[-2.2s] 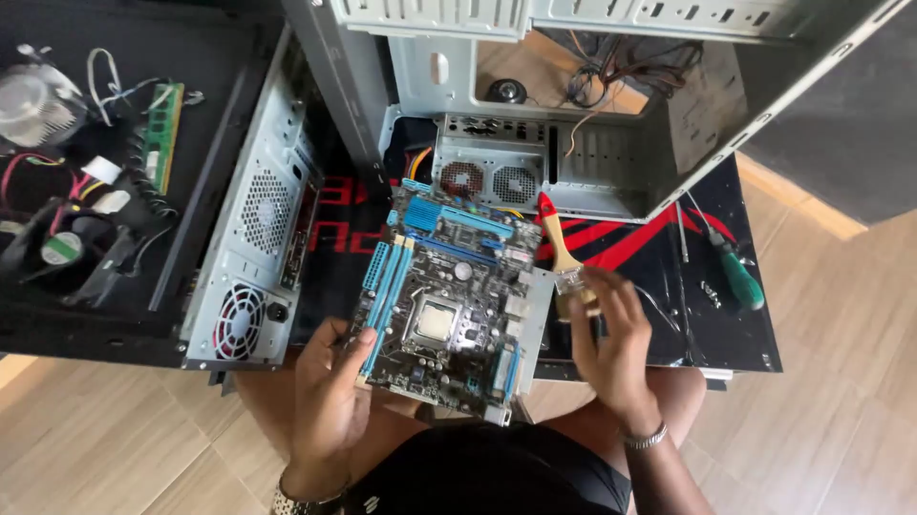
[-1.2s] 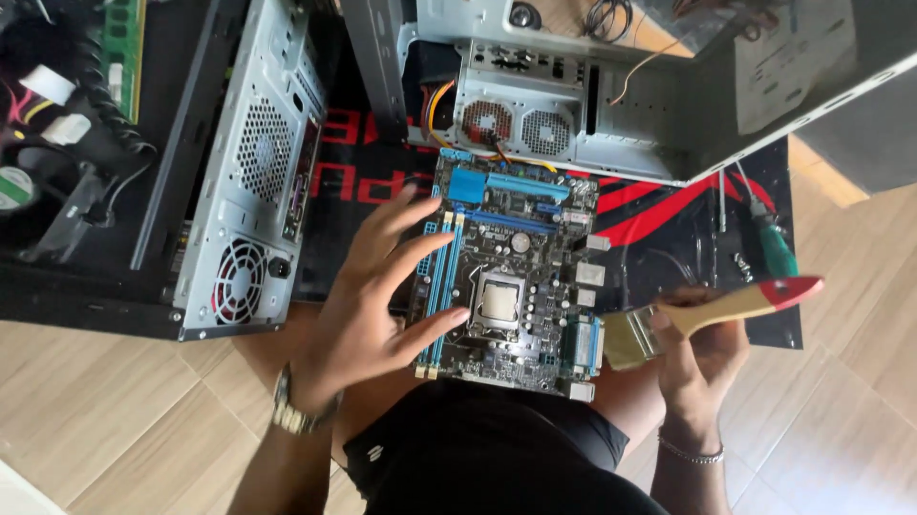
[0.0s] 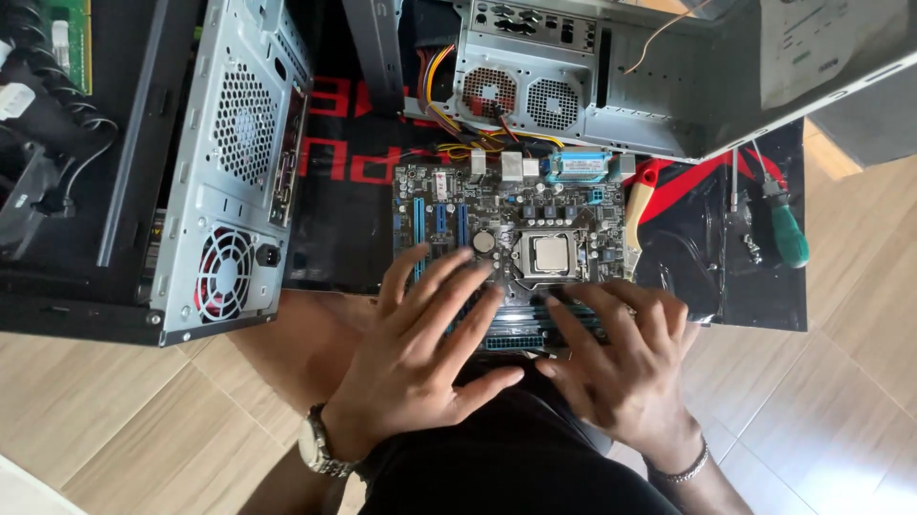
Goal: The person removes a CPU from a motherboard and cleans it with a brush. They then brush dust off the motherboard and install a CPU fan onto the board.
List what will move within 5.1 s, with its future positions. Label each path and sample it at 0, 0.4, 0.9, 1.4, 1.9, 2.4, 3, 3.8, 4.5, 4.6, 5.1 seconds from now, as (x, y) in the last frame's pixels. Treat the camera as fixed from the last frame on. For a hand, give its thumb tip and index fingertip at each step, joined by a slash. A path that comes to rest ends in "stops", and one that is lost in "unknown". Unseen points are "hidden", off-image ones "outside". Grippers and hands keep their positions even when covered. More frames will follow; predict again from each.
left hand: (529, 370)/(501, 293) (505, 351)/(501, 291) (498, 339)/(503, 287) (509, 357)/(503, 307) (519, 384)/(510, 311) (518, 388)/(516, 312) (529, 404)/(524, 314) (537, 399)/(523, 310) (540, 402)/(521, 313) (540, 401)/(524, 312) (549, 404)/(524, 320)
right hand: (537, 363)/(553, 306) (511, 340)/(529, 284) (509, 339)/(532, 292) (597, 276)/(622, 267) (616, 296)/(639, 284) (522, 258)/(564, 265) (537, 256)/(554, 276) (532, 258)/(564, 256) (546, 256)/(570, 263) (560, 248)/(568, 267) (608, 248)/(594, 244)

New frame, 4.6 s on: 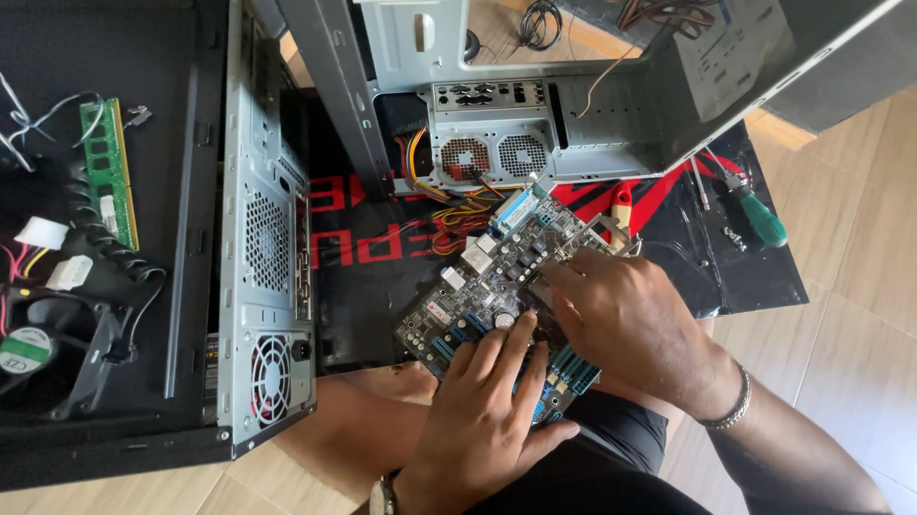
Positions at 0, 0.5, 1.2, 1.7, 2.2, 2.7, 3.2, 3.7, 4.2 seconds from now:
square CPU chip: hidden hidden (633, 381) (689, 387) (686, 397) (683, 409) (656, 412) (599, 413) (603, 390)
wooden paintbrush with red tip: (620, 216) (620, 216) (620, 216) (620, 216) (620, 216) (620, 216) (620, 216) (620, 216) (623, 247)
left hand: (580, 425)/(543, 346) (589, 426)/(545, 353) (652, 415)/(636, 360) (707, 424)/(694, 374) (705, 376)/(698, 328) (693, 440)/(675, 362) (664, 451)/(641, 366) (608, 439)/(575, 374) (612, 417)/(584, 354)
right hand: (560, 281)/(572, 296) (602, 274)/(589, 272) (641, 369)/(616, 347) (693, 399)/(660, 353) (693, 403)/(705, 348) (754, 460)/(660, 382) (731, 482)/(648, 429) (664, 262)/(672, 242) (632, 283)/(622, 263)

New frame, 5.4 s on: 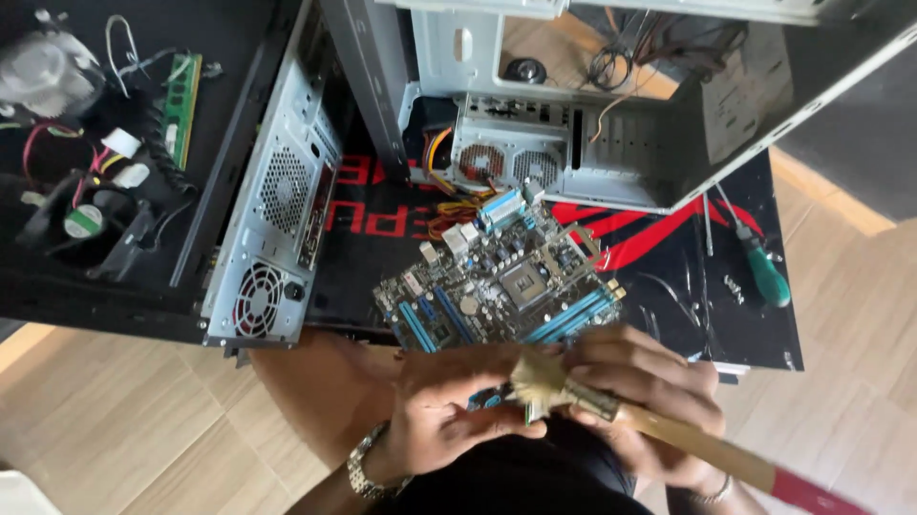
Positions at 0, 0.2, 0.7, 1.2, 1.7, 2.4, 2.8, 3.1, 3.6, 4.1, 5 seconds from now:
square CPU chip: (530, 405) (526, 401) (515, 391) (520, 394) (517, 395) (506, 388) (524, 400) (537, 405) (526, 398) (551, 397) (539, 395)
wooden paintbrush with red tip: (681, 435) (671, 435) (669, 419) (668, 424) (676, 428) (681, 436) (705, 456) (705, 428) (746, 393) (627, 380) (681, 419)
left hand: (547, 427)/(538, 375) (545, 420)/(538, 365) (534, 421)/(521, 349) (534, 417)/(524, 350) (526, 423)/(523, 352) (511, 425)/(507, 351) (542, 430)/(534, 355) (552, 431)/(549, 366) (542, 426)/(531, 358) (561, 460)/(555, 376) (546, 406)/(536, 353)
right hand: (583, 414)/(576, 379) (576, 418)/(562, 389) (574, 419)/(558, 381) (578, 426)/(566, 427) (580, 434)/(561, 410) (590, 443)/(560, 410) (594, 445)/(568, 415) (591, 401)/(580, 369) (640, 383)/(631, 365) (569, 399)/(543, 402) (586, 395)/(606, 352)

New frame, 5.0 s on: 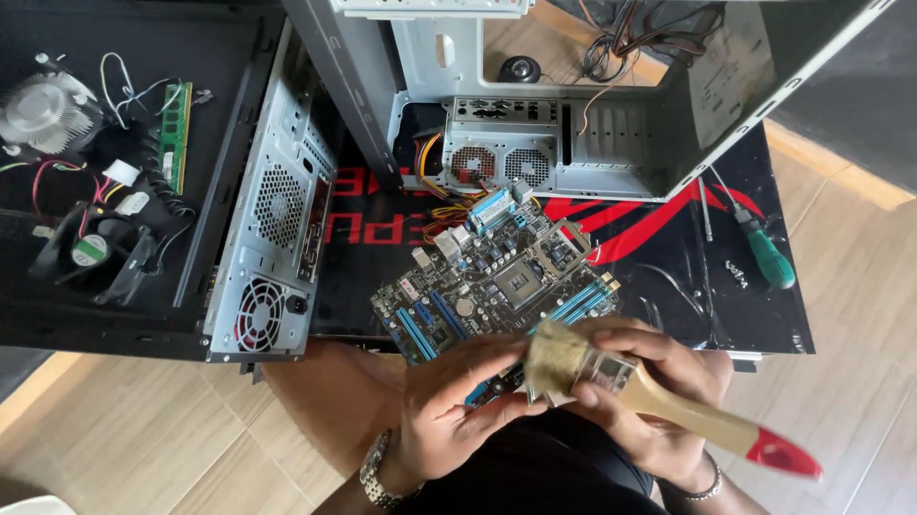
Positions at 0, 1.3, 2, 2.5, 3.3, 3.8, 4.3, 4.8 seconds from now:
square CPU chip: (532, 389) (523, 378) (516, 377) (506, 370) (501, 373) (508, 379) (516, 388) (515, 391)
wooden paintbrush with red tip: (666, 403) (659, 435) (656, 424) (649, 405) (642, 413) (662, 434) (674, 445) (667, 445)
left hand: (540, 399)/(525, 347) (536, 406)/(524, 345) (526, 403)/(510, 338) (518, 400)/(501, 335) (514, 406)/(489, 337) (519, 405)/(498, 345) (527, 413)/(513, 351) (529, 417)/(509, 356)
right hand: (578, 386)/(596, 342) (586, 432)/(545, 388) (570, 404)/(533, 375) (550, 388)/(535, 364) (563, 394)/(535, 367) (539, 427)/(523, 407) (559, 429)/(527, 405) (540, 425)/(517, 412)

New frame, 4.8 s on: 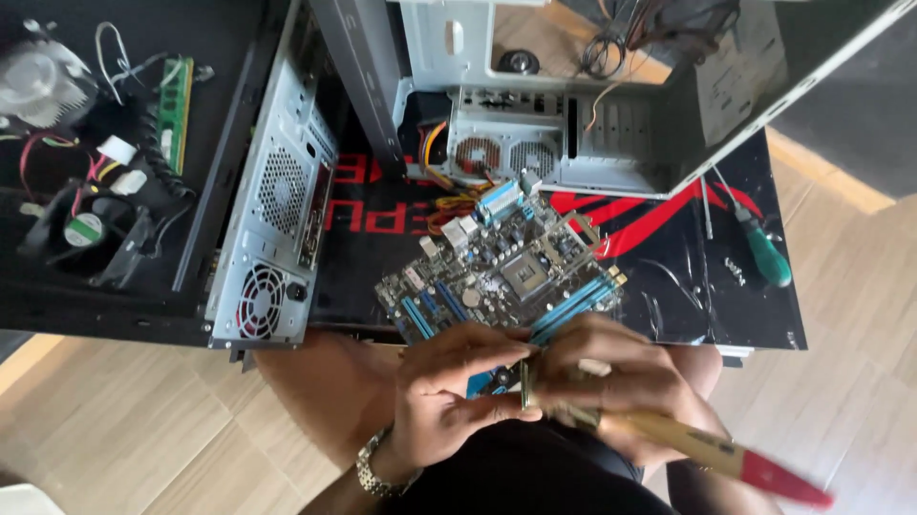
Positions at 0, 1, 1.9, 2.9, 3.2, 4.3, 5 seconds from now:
square CPU chip: (527, 383) (522, 380) (501, 369) (511, 370) (492, 363) (424, 337) (369, 273)
wooden paintbrush with red tip: (682, 438) (675, 414) (662, 396) (666, 403) (661, 404) (655, 318) (620, 236)
left hand: (539, 409)/(523, 348) (531, 392)/(524, 342) (517, 402)/(494, 339) (515, 403)/(501, 340) (504, 402)/(484, 333) (434, 361)/(410, 309) (375, 287)/(348, 256)
right hand: (553, 417)/(530, 404) (570, 417)/(556, 392) (556, 404)/(539, 367) (555, 420)/(537, 389) (552, 409)/(537, 380) (638, 296)/(644, 267) (637, 274)/(614, 240)

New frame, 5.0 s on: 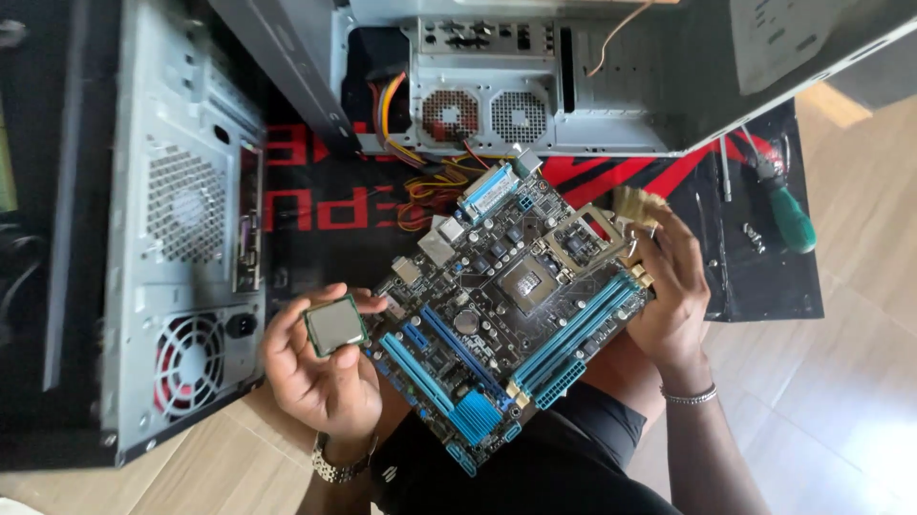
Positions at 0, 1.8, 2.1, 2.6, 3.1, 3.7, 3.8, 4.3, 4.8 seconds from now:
square CPU chip: (335, 325) (481, 404) (518, 424) (510, 434) (555, 473) (570, 418) (568, 413) (562, 381) (463, 345)
wooden paintbrush with red tip: (642, 222) (643, 254) stops
left hand: (346, 345)/(302, 305) (503, 423)/(460, 394) (518, 448)/(496, 417) (520, 462)/(489, 411) (546, 499)/(548, 430) (559, 445)/(564, 401) (560, 432)/(556, 393) (562, 413)/(543, 358) (470, 375)/(446, 335)
right hand: (656, 260)/(632, 225) (609, 455)/(593, 408) (534, 464)/(544, 383) (542, 438)/(539, 389) (564, 495)/(554, 429) (570, 439)/(584, 397) (572, 430)/(587, 396) (617, 395)/(650, 368) (604, 374)/(656, 304)

